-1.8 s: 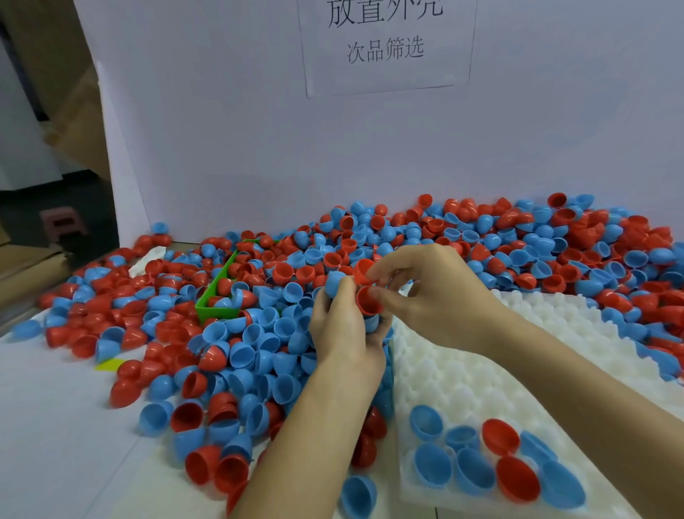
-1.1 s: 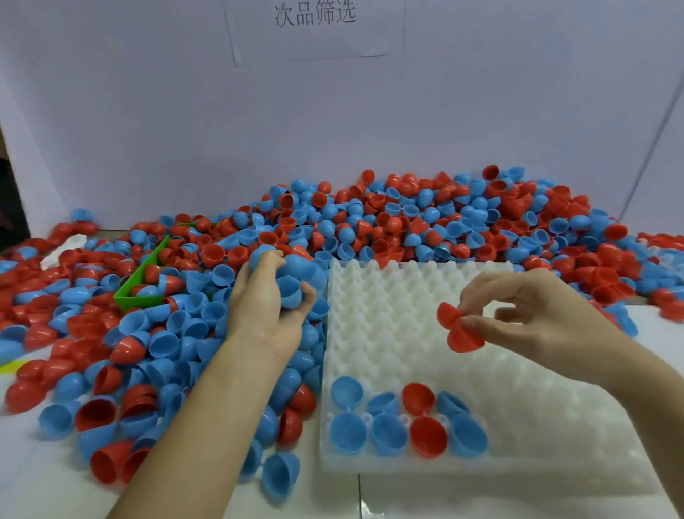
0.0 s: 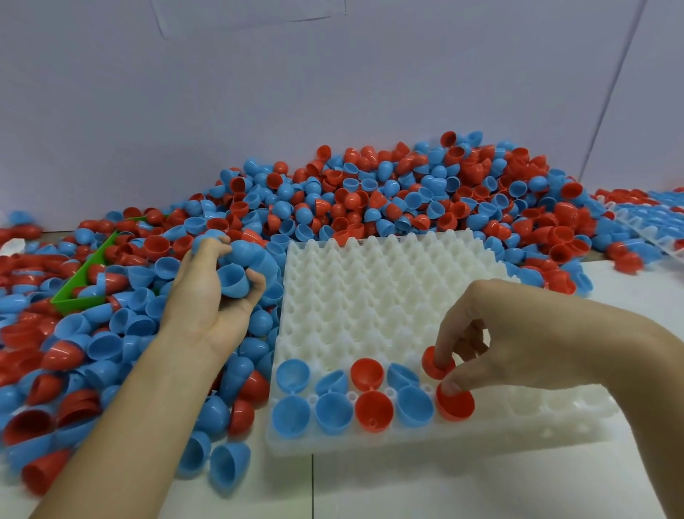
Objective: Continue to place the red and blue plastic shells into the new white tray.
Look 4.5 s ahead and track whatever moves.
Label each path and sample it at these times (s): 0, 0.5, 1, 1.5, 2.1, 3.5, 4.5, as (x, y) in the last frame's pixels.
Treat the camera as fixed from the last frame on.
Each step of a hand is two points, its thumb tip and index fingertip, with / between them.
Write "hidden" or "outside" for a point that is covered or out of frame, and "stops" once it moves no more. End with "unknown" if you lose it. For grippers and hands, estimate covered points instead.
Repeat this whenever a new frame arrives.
handful of red and blue plastic shells: (237, 263) (286, 262) (286, 264) (266, 267) (263, 263) (257, 264) (276, 256)
blue hinged plastic shell: hidden hidden (318, 276) (292, 265) (299, 256) (482, 389) (483, 394)
blue hinged plastic shell: hidden hidden hidden hidden hidden (287, 279) (303, 277)
blue plastic half shell: (233, 280) (277, 285) (281, 295) (267, 297) (259, 291) (248, 292) (266, 291)
left hand: (236, 242)/(232, 237) (289, 240)/(290, 232) (293, 241)/(293, 229) (275, 248)/(270, 239) (267, 242)/(263, 233) (258, 239)/(255, 237) (278, 237)/(280, 228)
right hand: (425, 390)/(421, 365) (350, 260)/(344, 250) (330, 269)/(332, 266) (317, 264)/(302, 246) (318, 251)/(318, 265) (461, 382)/(456, 365) (319, 277)/(319, 238)

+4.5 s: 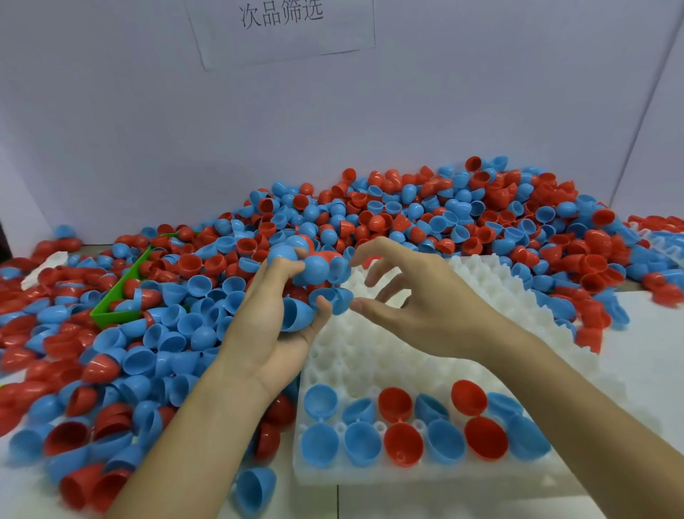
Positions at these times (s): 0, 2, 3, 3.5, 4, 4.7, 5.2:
handful of red and blue plastic shells: (307, 280) (298, 286) (290, 277) (277, 276) (260, 274) stops
blue hinged plastic shell: (331, 301) (557, 424) stops
red hinged plastic shell: hidden hidden (326, 267) (316, 280) (306, 293) (306, 293) (332, 272)
blue plastic half shell: (296, 315) (291, 317) (292, 312) (279, 313) (265, 310) stops
left hand: (309, 261)/(311, 253) (298, 256)/(301, 250) (291, 244)/(304, 246) (274, 243)/(295, 250) (249, 243)/(263, 246) stops
right hand: (348, 302)/(349, 264) (522, 372)/(510, 366) (308, 287)/(327, 310) (295, 293)/(307, 307) (362, 319)/(343, 330) (322, 236)/(307, 240) (350, 268)/(340, 273)

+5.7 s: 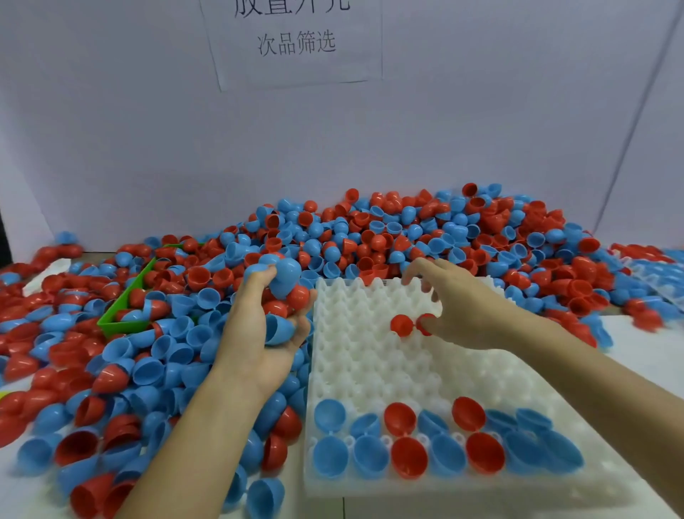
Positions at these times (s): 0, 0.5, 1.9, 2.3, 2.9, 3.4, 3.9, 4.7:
handful of red and blue plastic shells: (280, 296) (283, 298) (288, 299) (299, 300) (286, 295) (275, 296) (271, 293) (267, 291)
red hinged plastic shell: (414, 325) (415, 328) (579, 435) stops
red hinged plastic shell: hidden hidden (306, 301) (318, 305) (314, 286) (319, 268) (318, 313) (324, 299)
blue plastic half shell: (279, 330) (279, 332) (281, 333) (295, 337) (287, 332) (277, 329) (273, 327) (267, 327)
left hand: (278, 265)/(288, 264) (283, 267)/(295, 267) (290, 269)/(298, 266) (300, 273)/(307, 272) (282, 267)/(294, 266) (275, 269)/(283, 271) (269, 267)/(278, 269) (266, 267)/(273, 267)
right hand: (416, 321)/(398, 284) (422, 317)/(401, 314) (565, 437)/(535, 408) (430, 318)/(418, 311) (306, 292)/(308, 292) (327, 277)/(318, 267) (344, 286)/(321, 286) (327, 297)/(314, 289)

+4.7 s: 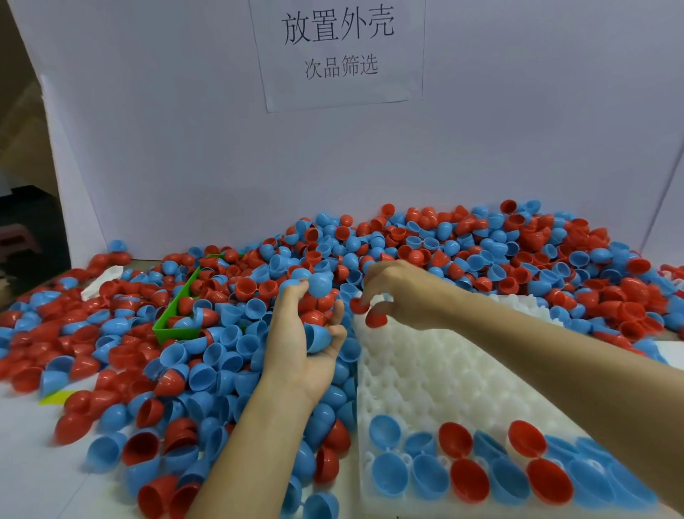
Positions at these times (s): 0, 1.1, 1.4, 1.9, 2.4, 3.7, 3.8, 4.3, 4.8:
handful of red and blue plastic shells: (316, 304) (324, 309) (324, 306) (342, 309) (343, 310) (325, 310) (325, 309) (324, 307) (348, 303)
red hinged plastic shell: (369, 312) outside outside outside hidden hidden hidden hidden hidden
blue hinged plastic shell: hidden hidden hidden (345, 286) (349, 283) (382, 381) (378, 387) (379, 397) (378, 396)
blue hinged plastic shell: hidden hidden hidden hidden hidden (322, 276) (321, 275) (322, 271) (346, 278)
blue plastic half shell: (316, 339) (320, 342) (320, 341) (336, 343) (341, 348) (329, 342) (329, 341) (327, 341) (347, 353)
left hand: (317, 280)/(322, 280) (328, 283)/(328, 282) (329, 283)/(334, 282) (348, 282)/(354, 281) (349, 282)/(352, 283) (326, 281)/(333, 280) (326, 283)/(333, 279) (322, 280)/(335, 279) (359, 282)/(349, 263)
right hand: (369, 311)/(355, 302) (668, 470)/(637, 447) (667, 461)/(627, 437) (427, 309)/(415, 307) (354, 291)/(356, 279) (372, 376)/(379, 371) (366, 385)/(379, 375) (362, 394)/(380, 386) (353, 254)/(360, 256)

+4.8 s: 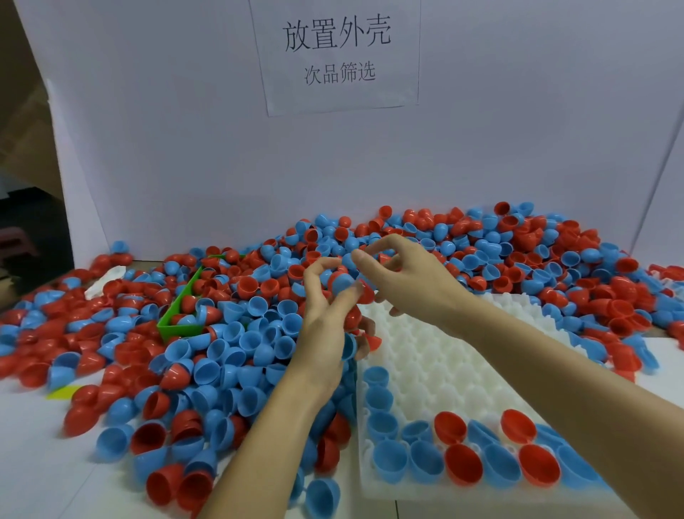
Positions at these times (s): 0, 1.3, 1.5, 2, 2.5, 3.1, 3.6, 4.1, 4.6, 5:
handful of red and blue plastic shells: (348, 299) (345, 295) (349, 296) (369, 315) (335, 299) (337, 300) (347, 299) (375, 300) (360, 301) (359, 307)
blue hinged plastic shell: (347, 274) (361, 285) (366, 286) (391, 312) (415, 353) (406, 395) stops
red hinged plastic shell: hidden hidden hidden (368, 328) (347, 304) (349, 306) (363, 302) (388, 311) (417, 307) (415, 313)
red hinged plastic shell: hidden (336, 288) (342, 287) (368, 301) (329, 287) (332, 289) (340, 288) (376, 291) (360, 298) (360, 305)
left hand: (359, 278)/(350, 261) (370, 297)/(351, 272) (382, 295)/(357, 270) (394, 329)/(385, 291) (360, 301)/(342, 268) (363, 304)/(346, 270) (383, 300)/(355, 264) (406, 322)/(399, 271) (404, 295)/(375, 272) (397, 305)/(371, 283)
right hand: (354, 252)/(360, 255) (374, 282)/(361, 285) (374, 277)/(373, 291) (393, 318)/(383, 321) (409, 340)/(407, 345) (400, 388)/(399, 375) (380, 299)/(378, 302) (382, 310)/(383, 319) (420, 310)/(402, 305) (428, 309)/(404, 300)

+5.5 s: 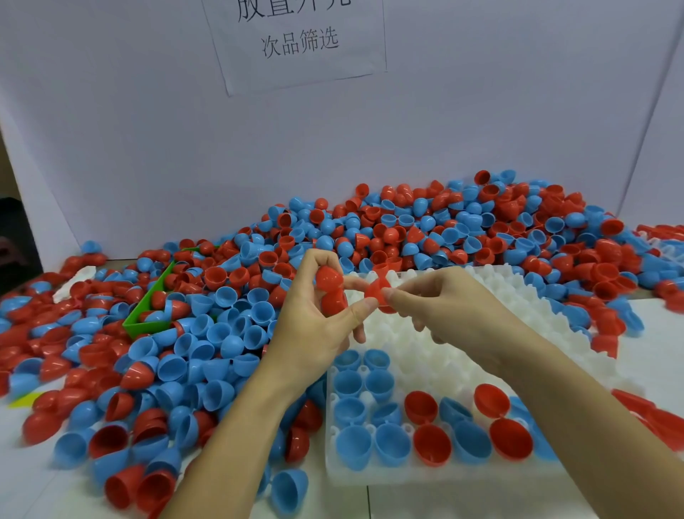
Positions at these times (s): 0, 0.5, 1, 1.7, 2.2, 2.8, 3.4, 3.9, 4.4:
handful of red and blue plastic shells: (331, 293) (302, 286) (314, 301) (319, 307) (341, 322) hidden hidden hidden hidden
red hinged plastic shell: (382, 294) (408, 354) (408, 374) stops
red hinged plastic shell: (331, 291) (302, 283) (313, 291) (321, 294) (348, 297) (372, 295) (402, 296) (438, 373) (438, 373)
blue plastic half shell: hidden hidden (313, 337) (312, 336) (330, 353) (332, 354) (326, 348) (306, 332) (314, 320)
left hand: (380, 297)/(346, 279) (341, 281)/(315, 269) (320, 266)/(320, 273) (316, 270)/(339, 274) (349, 268)/(379, 307) (366, 282)/(377, 282) (351, 276)/(359, 283) (309, 277)/(330, 279) (314, 315)/(331, 279)
right hand: (378, 282)/(379, 308) (409, 339)/(396, 343) (397, 364)/(389, 363) (383, 317)/(374, 315) (362, 306)/(335, 283) (367, 292)/(367, 294) (399, 291)/(402, 292) (434, 362)/(423, 351) (434, 364)/(424, 352)

